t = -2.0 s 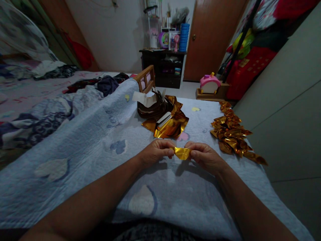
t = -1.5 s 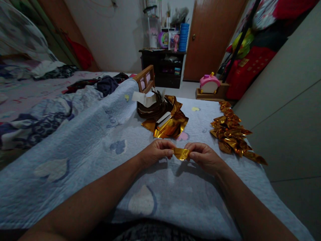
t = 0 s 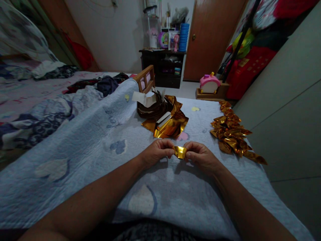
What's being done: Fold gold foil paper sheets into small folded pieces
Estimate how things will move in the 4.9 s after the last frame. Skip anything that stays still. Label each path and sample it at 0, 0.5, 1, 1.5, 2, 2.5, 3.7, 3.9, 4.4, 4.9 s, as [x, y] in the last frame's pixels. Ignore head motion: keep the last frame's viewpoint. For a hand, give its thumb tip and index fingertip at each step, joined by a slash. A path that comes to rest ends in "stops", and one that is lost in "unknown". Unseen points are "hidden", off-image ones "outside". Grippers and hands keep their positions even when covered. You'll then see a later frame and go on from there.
small folded gold foil piece: [180, 152] [180, 155] [180, 155] [180, 155] [180, 155] [181, 156] [183, 149] [185, 149] [216, 130] [250, 130]
left hand: [176, 153]/[174, 152] [176, 155]/[173, 154] [176, 156]/[174, 154] [177, 156]/[174, 154] [177, 156]/[174, 154] [177, 158]/[174, 154] [177, 153]/[180, 156] [176, 152]/[182, 151] [174, 152]/[180, 150] [174, 154]/[179, 154]
right hand: [186, 154]/[185, 153] [185, 156]/[186, 157] [185, 156]/[185, 156] [184, 155]/[186, 155] [184, 156]/[185, 156] [185, 157]/[187, 158] [185, 146]/[189, 149] [187, 145]/[191, 147] [223, 130]/[225, 131] [255, 134]/[261, 131]

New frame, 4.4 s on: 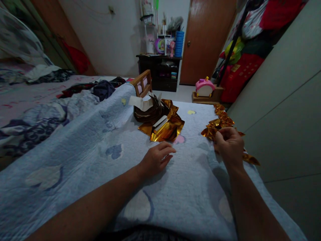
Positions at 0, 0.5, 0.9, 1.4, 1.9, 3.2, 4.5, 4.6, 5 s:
small folded gold foil piece: [211, 133] [242, 133] [245, 144] hidden hidden hidden hidden hidden hidden
gold foil sheet with white back: [163, 134] [163, 134] [163, 134] [163, 134] [163, 130] [170, 136] [166, 130] [167, 131] [175, 144]
left hand: [170, 155]/[176, 153] [170, 158]/[176, 157] [170, 158]/[175, 158] [166, 145]/[170, 142] [168, 143]/[172, 137] [171, 148]/[168, 150] [160, 136]/[158, 139] [159, 137]/[157, 139] [168, 150]/[167, 151]
right hand: [217, 133]/[219, 134] [247, 136]/[252, 133] [214, 134]/[214, 133] [183, 147]/[179, 143] [181, 152]/[176, 143] [183, 148]/[182, 133] stops

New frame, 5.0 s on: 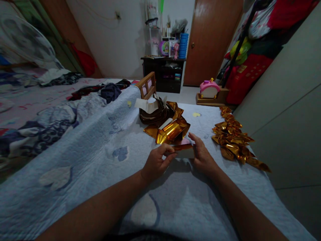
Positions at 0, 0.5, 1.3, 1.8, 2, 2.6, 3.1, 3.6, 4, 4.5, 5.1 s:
gold foil sheet with white back: [183, 149] [186, 149] [186, 156] [186, 155] [182, 165] [182, 167] [181, 166] [181, 164] [180, 164] [181, 166] [181, 167]
left hand: [174, 154]/[173, 155] [178, 158]/[178, 161] [177, 159]/[177, 143] [171, 154]/[178, 151] [169, 159]/[180, 156] [174, 159]/[180, 156] [178, 156]/[179, 156] [175, 157]/[177, 155] [174, 158]/[174, 157] [174, 159]/[177, 157] [175, 162]/[175, 161]
right hand: [188, 153]/[187, 134] [198, 151]/[191, 140] [195, 144]/[193, 152] [192, 157]/[186, 155] [189, 166]/[184, 167] [188, 168]/[186, 171] [188, 162]/[187, 158] [188, 158]/[187, 157] [188, 160]/[184, 152] [187, 159]/[185, 157] [187, 159]/[183, 156]

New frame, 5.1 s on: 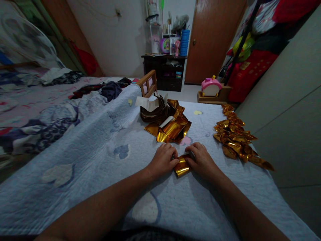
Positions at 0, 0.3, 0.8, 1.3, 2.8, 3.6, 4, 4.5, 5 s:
gold foil sheet with white back: [182, 165] [183, 166] [184, 159] [184, 161] [182, 160] [182, 162] [184, 161] [180, 164] [178, 163]
left hand: [177, 160]/[176, 159] [177, 159]/[178, 159] [181, 153]/[179, 155] [182, 155]/[180, 155] [176, 152]/[175, 157] [177, 154]/[178, 156] [181, 161]/[179, 163] [181, 168]/[181, 161] [180, 173]/[182, 161]
right hand: [188, 157]/[185, 154] [188, 158]/[186, 158] [188, 153]/[188, 155] [188, 150]/[187, 156] [187, 152]/[190, 154] [188, 153]/[188, 152] [191, 152]/[188, 152] [184, 162]/[183, 162] [179, 165]/[181, 162]

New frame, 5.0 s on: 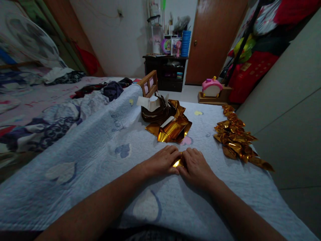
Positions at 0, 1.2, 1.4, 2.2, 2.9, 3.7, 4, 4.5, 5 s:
gold foil sheet with white back: [179, 163] [183, 162] [183, 162] [183, 160] [182, 156] stops
left hand: [180, 173]/[182, 160] [181, 177]/[181, 162] [180, 180]/[181, 162] [179, 168]/[182, 166] [179, 161]/[181, 162] [177, 159]/[173, 161] [176, 157]/[173, 159] stops
right hand: [179, 165]/[181, 162] [195, 168]/[191, 153] [199, 166]/[194, 154] [190, 167]/[185, 167] [187, 161]/[185, 166] [189, 160]/[187, 162] stops

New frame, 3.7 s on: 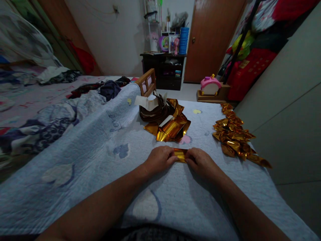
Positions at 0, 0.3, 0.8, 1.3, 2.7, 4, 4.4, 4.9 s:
right hand: [188, 159]/[186, 161] [187, 159]/[187, 160] [187, 158]/[187, 160] [187, 158]/[187, 160] [180, 156]/[183, 158] [185, 157]/[181, 144] [193, 159]/[188, 141] [182, 163]/[182, 163]

